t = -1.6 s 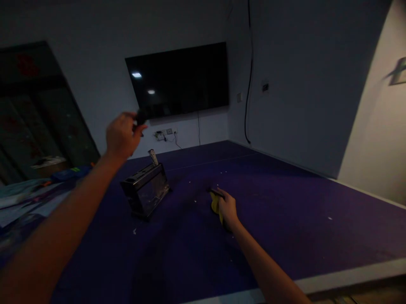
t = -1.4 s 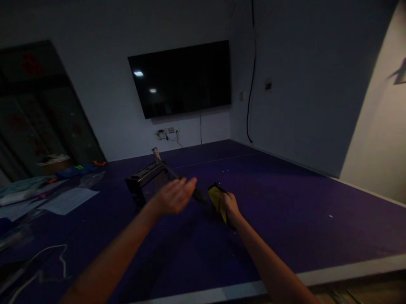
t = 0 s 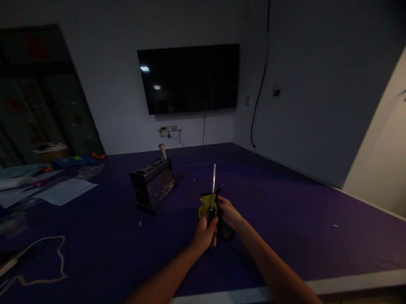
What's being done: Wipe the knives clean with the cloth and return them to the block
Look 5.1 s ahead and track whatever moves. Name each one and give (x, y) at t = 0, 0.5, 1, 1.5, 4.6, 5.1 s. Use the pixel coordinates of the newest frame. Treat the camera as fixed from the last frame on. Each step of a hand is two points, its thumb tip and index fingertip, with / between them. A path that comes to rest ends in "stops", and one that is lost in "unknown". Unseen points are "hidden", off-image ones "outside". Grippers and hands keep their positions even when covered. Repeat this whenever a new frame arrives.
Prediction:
black-handled knife: (213, 194) (218, 193) (225, 199) (231, 205) (223, 198) (217, 194)
yellow and dark grey cloth: (213, 211) (214, 210) (217, 210) (221, 208) hidden hidden
right hand: (212, 202)/(211, 201) (216, 202)/(215, 197) (227, 199)/(226, 193) (235, 195)/(234, 191) unknown

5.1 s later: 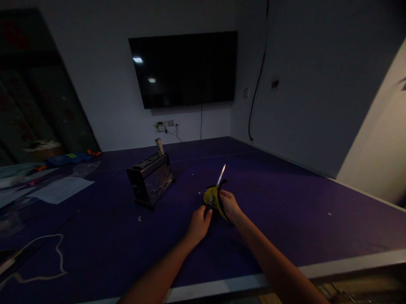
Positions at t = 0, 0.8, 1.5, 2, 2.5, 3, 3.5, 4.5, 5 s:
black-handled knife: (216, 187) (166, 155) (113, 147) (121, 149) (137, 135) (152, 146) (152, 147) (148, 150) (157, 144)
yellow and dark grey cloth: hidden (219, 199) (222, 198) (223, 197) (223, 197) (222, 197) (222, 196) (298, 225) (293, 223)
knife block: (151, 179) (151, 179) (151, 179) (151, 179) (151, 179) (151, 179) (151, 179) (155, 176) (160, 171)
left hand: (211, 210)/(211, 216) (169, 182)/(170, 184) (87, 143)/(93, 142) (98, 142)/(103, 141) (131, 121)/(132, 126) (150, 149)/(150, 156) (151, 155)/(157, 158) (143, 169)/(126, 171) (148, 162)/(134, 162)

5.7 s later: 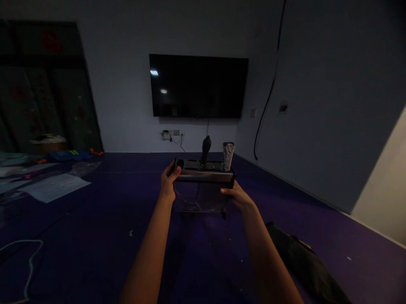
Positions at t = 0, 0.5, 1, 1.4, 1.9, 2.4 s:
black-handled knife: (206, 150) (221, 151) (263, 152) (267, 157) (261, 158) (261, 158)
knife block: (203, 186) (221, 182) (258, 182) (264, 187) stops
left hand: (179, 168)/(176, 161) (192, 173)/(178, 158) (181, 169)/(177, 170) (172, 166)/(171, 166) (170, 171)/(166, 166) (160, 159)/(166, 167)
right hand: (220, 190)/(219, 175) (235, 183)/(251, 166) (259, 182)/(289, 181) (262, 186)/(293, 187) (259, 187)/(287, 186) (256, 186)/(294, 188)

